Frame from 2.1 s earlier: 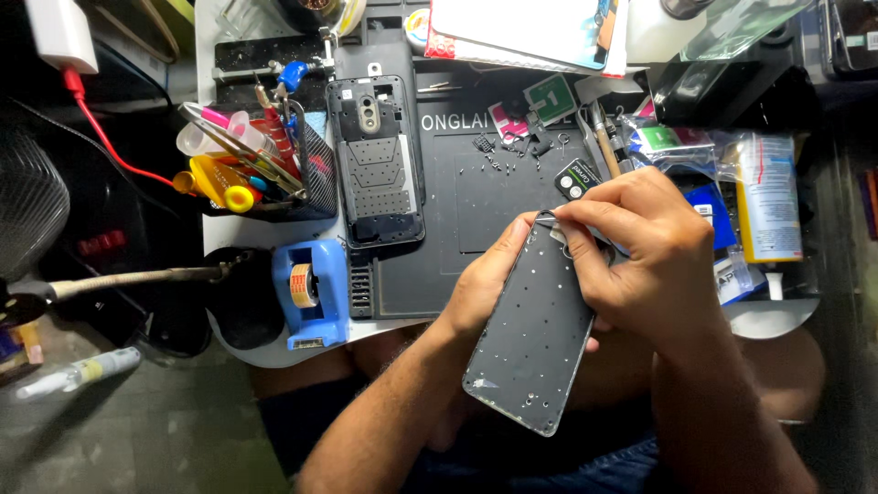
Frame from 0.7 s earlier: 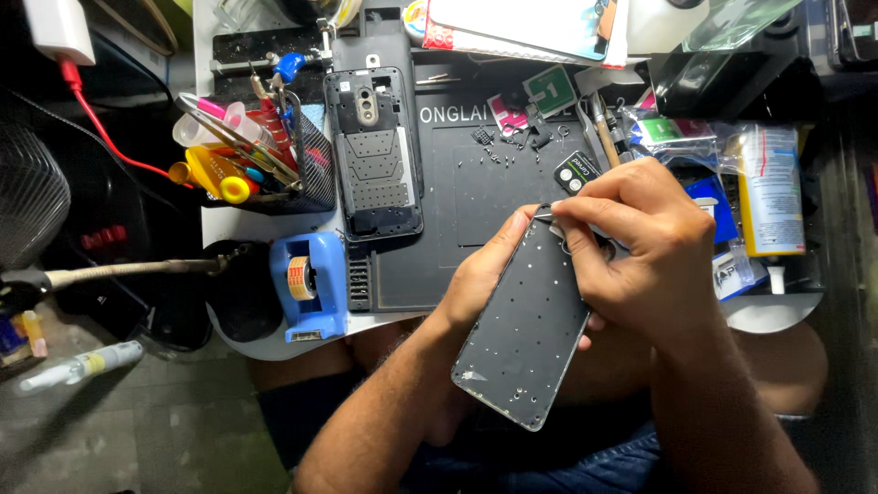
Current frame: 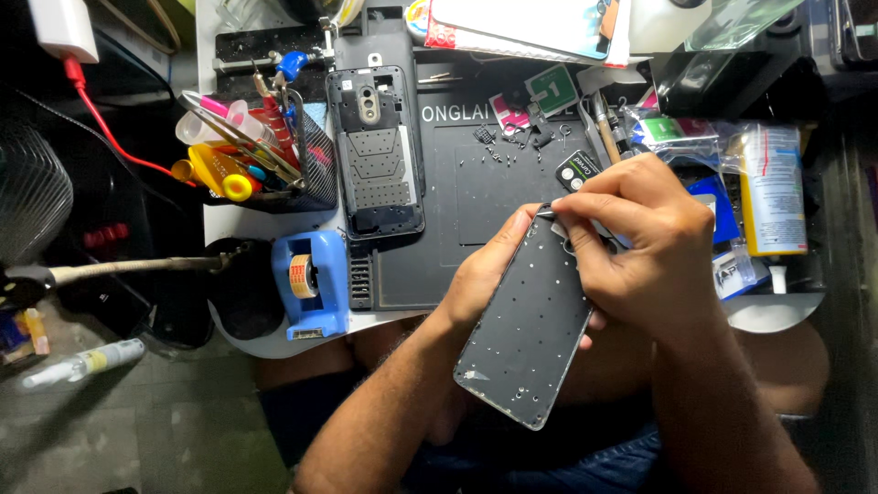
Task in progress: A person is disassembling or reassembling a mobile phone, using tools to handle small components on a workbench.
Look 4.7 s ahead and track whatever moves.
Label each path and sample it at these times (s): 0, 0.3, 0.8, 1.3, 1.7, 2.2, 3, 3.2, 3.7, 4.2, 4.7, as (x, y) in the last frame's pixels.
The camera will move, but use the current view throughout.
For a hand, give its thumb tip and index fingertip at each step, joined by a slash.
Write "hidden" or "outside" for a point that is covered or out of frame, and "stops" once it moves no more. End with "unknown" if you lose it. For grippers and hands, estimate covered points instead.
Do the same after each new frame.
thin metal scraping tool: (550, 214) (551, 215) (546, 227) (547, 222) (552, 229) (560, 218) (552, 223) (556, 220) (568, 218) (542, 245) (568, 220)
right hand: (564, 201)/(560, 210) (564, 202)/(559, 208) (560, 211)/(549, 222) (567, 211)/(555, 219) (563, 214)/(559, 220) (571, 203)/(566, 210) (560, 211)/(550, 211) (562, 211)/(557, 206) (568, 215)/(585, 183) (542, 238)/(557, 214) (562, 222)/(577, 188)

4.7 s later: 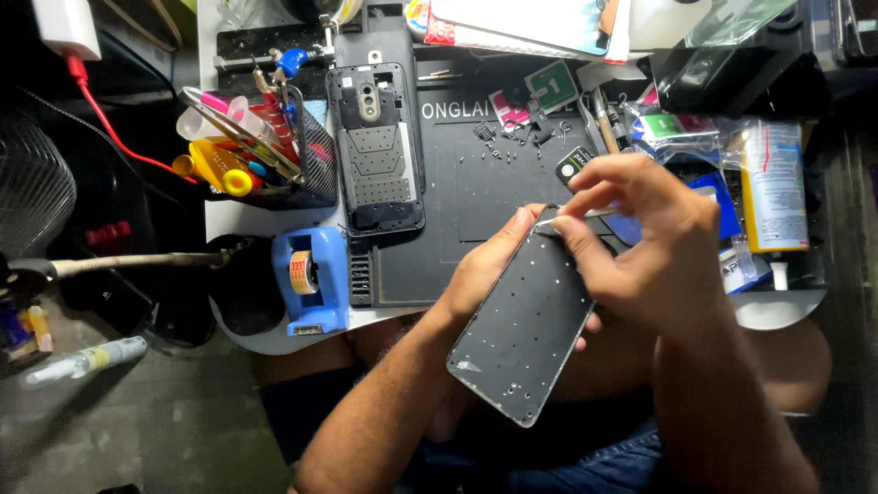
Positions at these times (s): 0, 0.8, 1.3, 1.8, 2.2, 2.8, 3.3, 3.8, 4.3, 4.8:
thin metal scraping tool: (569, 217) (569, 212) (570, 211) (567, 214) (568, 214) (571, 209) (570, 207) (565, 210) (550, 217) (543, 218)
left hand: (531, 207)/(569, 222) (533, 205)/(571, 221) (529, 206)/(569, 224) (531, 203)/(570, 220) (532, 205)/(571, 222) (531, 203)/(573, 217) (530, 205)/(578, 225) (533, 207)/(576, 225) (529, 204)/(585, 237) (525, 203)/(577, 221)
right hand: (563, 218)/(578, 184) (563, 210)/(576, 179) (571, 208)/(587, 178) (562, 214)/(575, 181) (563, 213)/(575, 183) (570, 201)/(580, 181) (575, 195)/(571, 197) (569, 194)/(568, 198) (552, 204)/(552, 209) (553, 203)/(547, 209)

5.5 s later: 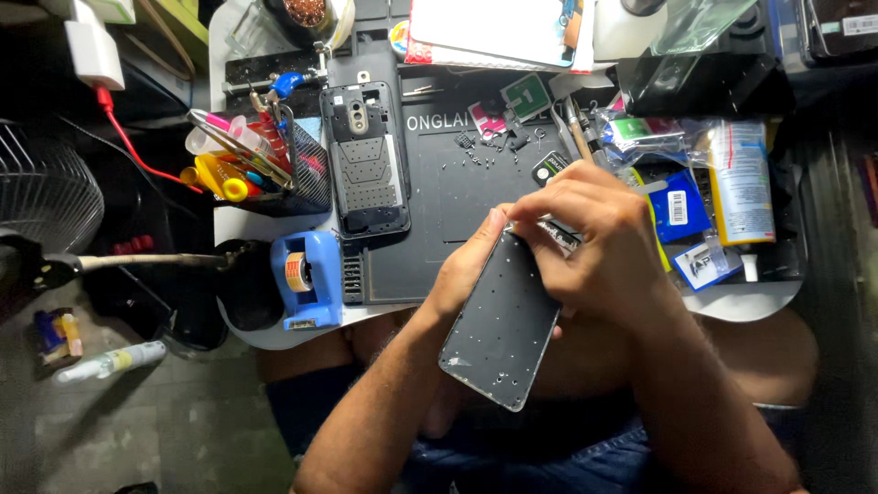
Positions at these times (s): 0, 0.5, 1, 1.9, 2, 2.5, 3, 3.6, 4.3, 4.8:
dark phone frame with perforated plate: (505, 309) (503, 306) (500, 309) (518, 301) (520, 299) (518, 300) (514, 307) (513, 312) stops
thin metal scraping tool: (516, 226) (533, 212) (512, 227) (504, 229) (505, 226) (504, 225) (511, 222) (514, 224) (521, 223) (513, 234)
left hand: (503, 205)/(564, 238) (498, 207)/(536, 220) (502, 206)/(539, 224) (483, 210)/(524, 202) (480, 210)/(523, 201) (483, 208)/(525, 202) (489, 209)/(529, 216) (493, 210)/(531, 217) stops
right hand: (519, 214)/(515, 219) (539, 207)/(535, 205) (515, 218)/(513, 217) (514, 225)/(510, 227) (517, 223)/(512, 225) (515, 220)/(510, 219) (513, 213)/(515, 214) (513, 217)/(522, 216) (518, 218)/(526, 210) (507, 225)/(515, 225)

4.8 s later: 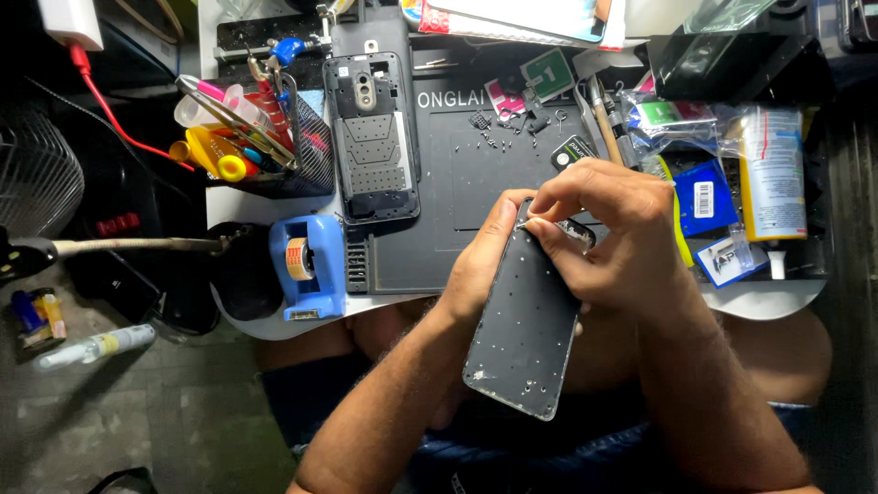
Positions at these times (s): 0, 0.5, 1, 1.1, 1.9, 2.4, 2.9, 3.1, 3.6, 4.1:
dark phone frame with perforated plate: (527, 310) (520, 304) (520, 304) (520, 304) (516, 303) (528, 301) (538, 294) stops
thin metal scraping tool: (534, 222) (536, 218) (532, 220) (531, 221) (557, 209) (542, 221) (529, 222) (529, 220) (537, 220) (534, 213)
left hand: (514, 200)/(551, 206) (514, 193)/(552, 205) (510, 197)/(547, 211) (509, 198)/(547, 211) (511, 188)/(581, 246) (509, 195)/(546, 206) (502, 196)/(547, 190) (503, 198)/(546, 186) stops
right hand: (527, 212)/(537, 213) (540, 209)/(551, 198) (536, 211)/(543, 212) (533, 212)/(539, 213) (536, 207)/(552, 200) (538, 213)/(548, 214) (544, 224)/(539, 224) (543, 221)/(536, 228) (531, 212)/(540, 216) (530, 208)/(543, 217)

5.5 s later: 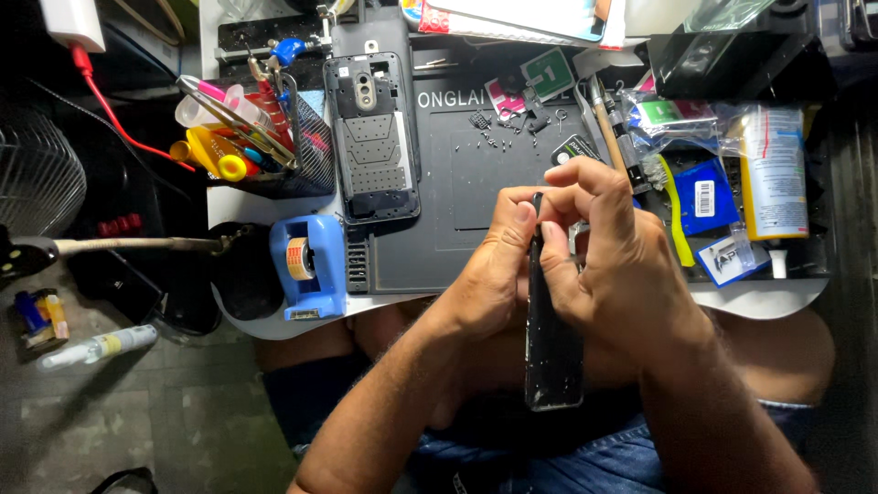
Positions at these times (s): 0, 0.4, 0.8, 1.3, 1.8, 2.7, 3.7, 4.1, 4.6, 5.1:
dark phone frame with perforated plate: (551, 302) (559, 306) (517, 308) (504, 311) (510, 303) (515, 282) (498, 264) (501, 273) (501, 269) (493, 274)
thin metal scraping tool: hidden hidden hidden hidden hidden hidden hidden hidden (580, 173) (503, 186)
left hand: (524, 208)/(551, 208) (530, 207)/(548, 208) (521, 194)/(582, 247) (531, 203)/(584, 258) (524, 197)/(573, 214) (473, 179)/(536, 176) (451, 169)/(513, 162) (459, 173)/(525, 171) (470, 171)/(523, 168) (479, 172)/(526, 169)
right hand: (554, 231)/(561, 175) (548, 225)/(558, 175) (557, 204)/(567, 161) (531, 208)/(544, 212) (624, 147)/(624, 205) (644, 168)/(649, 144) (611, 216)/(600, 169) (599, 190)/(593, 120) (586, 166)/(583, 165) (511, 180)/(512, 179)

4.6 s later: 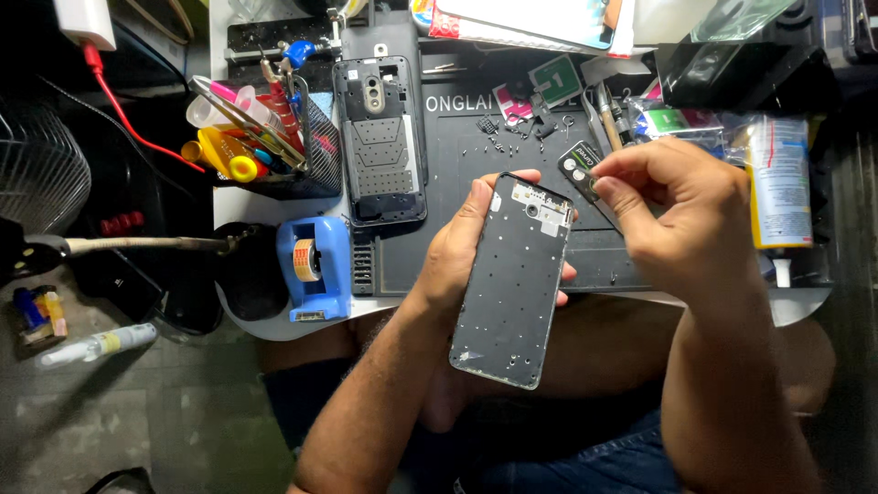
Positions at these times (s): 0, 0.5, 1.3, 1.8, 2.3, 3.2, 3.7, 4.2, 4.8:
dark phone frame with perforated plate: (513, 280) (505, 285) (500, 290) stops
thin metal scraping tool: (595, 185) (518, 198) (519, 197) (518, 199) (515, 207) (503, 234) (512, 216) stops
left hand: (484, 181)/(536, 178) (494, 182)/(540, 180) (498, 183)/(540, 188) stops
right hand: (601, 178)/(599, 178) (527, 191)/(528, 190) (530, 187)/(531, 189) (528, 190)/(529, 193) (526, 196)/(527, 199) (507, 221)/(512, 227) (521, 204)/(522, 210) stops

